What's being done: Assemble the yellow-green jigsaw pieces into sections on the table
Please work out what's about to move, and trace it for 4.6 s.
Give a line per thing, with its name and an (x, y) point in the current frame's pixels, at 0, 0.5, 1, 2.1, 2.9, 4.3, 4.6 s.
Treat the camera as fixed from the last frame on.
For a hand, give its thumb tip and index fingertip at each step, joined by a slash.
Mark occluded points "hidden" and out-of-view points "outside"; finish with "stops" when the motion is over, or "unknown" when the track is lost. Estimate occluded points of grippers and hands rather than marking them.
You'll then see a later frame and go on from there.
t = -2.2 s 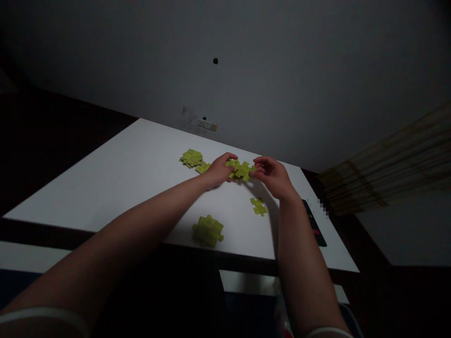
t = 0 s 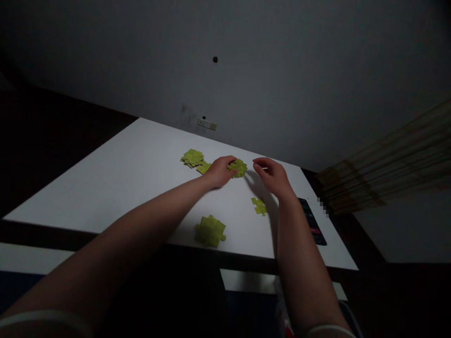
stack of jigsaw pieces with colourful picture side: (237, 168) (238, 169) (239, 168) (258, 175) stops
yellow-green jigsaw piece: (260, 206) (261, 207) (241, 164) hidden hidden hidden hidden
yellow-green jigsaw piece: (203, 168) (203, 168) (203, 168) hidden (215, 166) (210, 172) (210, 173)
left hand: (237, 172)/(241, 167) (233, 174)/(240, 165) (234, 173)/(242, 162) (219, 149)/(224, 147) (197, 159)/(198, 144) (223, 232)/(239, 213) (222, 227)/(238, 207)
right hand: (251, 169)/(252, 166) (267, 217)/(257, 201) (241, 168)/(245, 162) (257, 177)/(255, 167) (210, 168)/(212, 166) (211, 171)/(207, 167) (211, 171)/(206, 168)

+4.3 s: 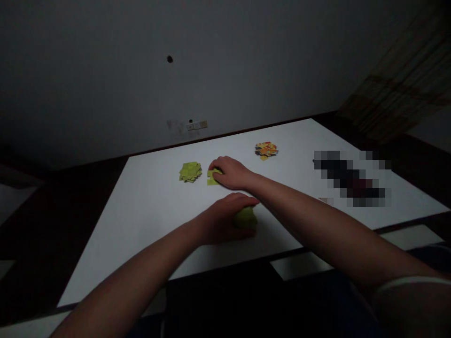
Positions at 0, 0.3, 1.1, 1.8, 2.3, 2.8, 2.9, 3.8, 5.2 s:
yellow-green jigsaw piece: (214, 177) (214, 178) (223, 160) (221, 164) (223, 168) stops
left hand: (251, 235)/(260, 208) (248, 230)/(255, 202) (220, 190)/(228, 180) (237, 223)/(247, 210) (244, 210)/(254, 217) (248, 202)/(256, 196) (238, 219)/(240, 200) (242, 224)/(238, 207) (209, 174)/(221, 170)
right hand: (214, 174)/(208, 173) (214, 175)/(208, 174) (226, 155)/(219, 152) (224, 160)/(217, 159) (225, 160)/(218, 158) (226, 161)/(221, 157) (229, 158)/(224, 155) (229, 155)/(225, 157) (249, 167)/(245, 166)

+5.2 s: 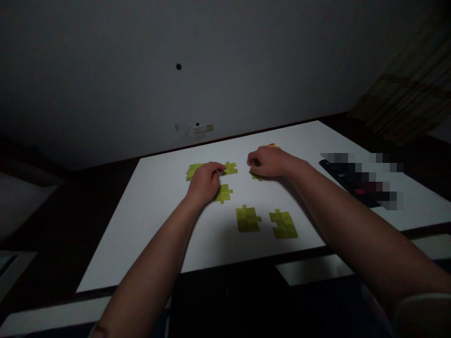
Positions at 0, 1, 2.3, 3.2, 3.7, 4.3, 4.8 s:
pile of yellow-green jigsaw pieces: (193, 172) (193, 172) (193, 172) (193, 172) (193, 172) (214, 175) (233, 194)
yellow-green jigsaw piece: (230, 168) (230, 168) (230, 168) (230, 168) (230, 168) (226, 168) (242, 175)
yellow-green jigsaw corner piece: (257, 176) (250, 177) (252, 179) (288, 162) (292, 162) stops
left hand: (214, 174)/(225, 171) (237, 255)/(247, 222) (202, 219)/(192, 196) (169, 202)/(155, 183) (147, 203)/(142, 184) (218, 182)/(216, 167) (239, 210)/(242, 179)
right hand: (253, 168)/(250, 167) (246, 165)/(241, 166) (249, 192)/(249, 175) (280, 184)/(290, 164) (296, 179)/(292, 163) (229, 171)/(226, 168) (243, 179)/(233, 172)

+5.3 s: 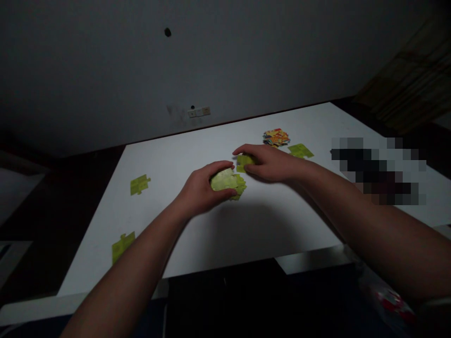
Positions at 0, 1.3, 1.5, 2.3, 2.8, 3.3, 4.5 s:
yellow-green jigsaw piece: (244, 163) (253, 170) (253, 170) (253, 170) (253, 170) (247, 167) hidden
yellow-green jigsaw piece: hidden (230, 157) (231, 157) (242, 218) stops
left hand: (233, 192)/(233, 166) (226, 180)/(221, 152) (226, 175)/(222, 157) (239, 213)/(245, 209) (222, 176)/(225, 161) (225, 185)/(228, 173) (224, 173)/(223, 171)
right hand: (245, 168)/(231, 156) (236, 163)/(234, 153) (236, 163)/(237, 159) (242, 162)/(240, 166) (254, 157)/(250, 158) (245, 174)/(244, 163) (245, 158)/(244, 161)

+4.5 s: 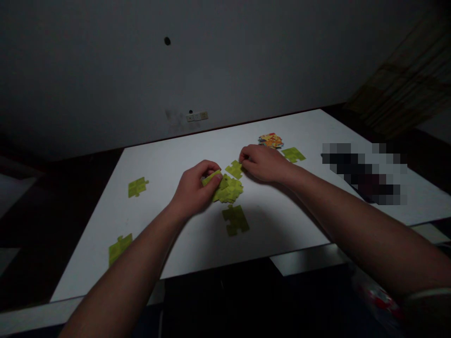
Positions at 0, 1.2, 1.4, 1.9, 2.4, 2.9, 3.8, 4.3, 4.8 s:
yellow-green jigsaw corner piece: (137, 187) (137, 187) (146, 180) (163, 166) (180, 154) stops
yellow-green jigsaw corner piece: hidden hidden (319, 205) (316, 208) (307, 218) stops
left hand: (220, 175)/(220, 174) (210, 177)/(213, 176) (167, 177)/(168, 168) (169, 179)/(163, 170) (152, 218)/(145, 201) (199, 210)/(185, 190) (185, 168)/(181, 159) (189, 169)/(185, 151) (200, 173)/(203, 166)
right hand: (241, 161)/(240, 164) (239, 150)/(240, 150) (259, 130)/(254, 134) (312, 225)/(294, 203) (286, 174)/(285, 160) (284, 173)/(281, 158) (246, 168)/(227, 157) (239, 177)/(222, 169) (238, 179)/(228, 167)

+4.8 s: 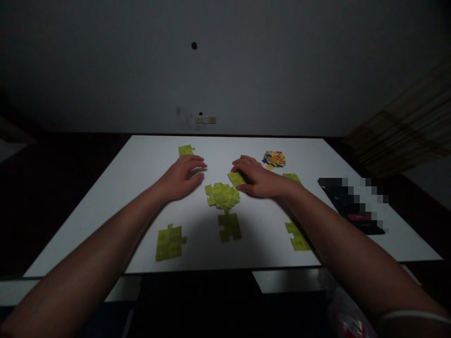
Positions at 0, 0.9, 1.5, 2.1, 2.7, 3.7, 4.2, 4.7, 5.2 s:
yellow-green jigsaw piece: (237, 178) (200, 172) (185, 189) (184, 192) stops
yellow-green jigsaw piece: hidden hidden (223, 184) (252, 230) stops
yellow-green jigsaw piece: hidden hidden hidden hidden (225, 190) (234, 159) (227, 159) stops
left hand: (203, 175)/(207, 168) (201, 171)/(200, 165) (186, 185)/(186, 183) (187, 182)/(184, 183) (214, 198)/(211, 188) (214, 185)/(216, 178) (199, 171)/(200, 161) (192, 168)/(190, 156) (192, 168)/(190, 156)
right hand: (238, 187)/(230, 175) (223, 192)/(216, 176) (225, 186)/(222, 179) (242, 218)/(249, 213) (228, 193)/(224, 186) (237, 163)/(237, 161) (259, 156)/(252, 152) (271, 161)/(267, 148) (277, 157)/(273, 148)

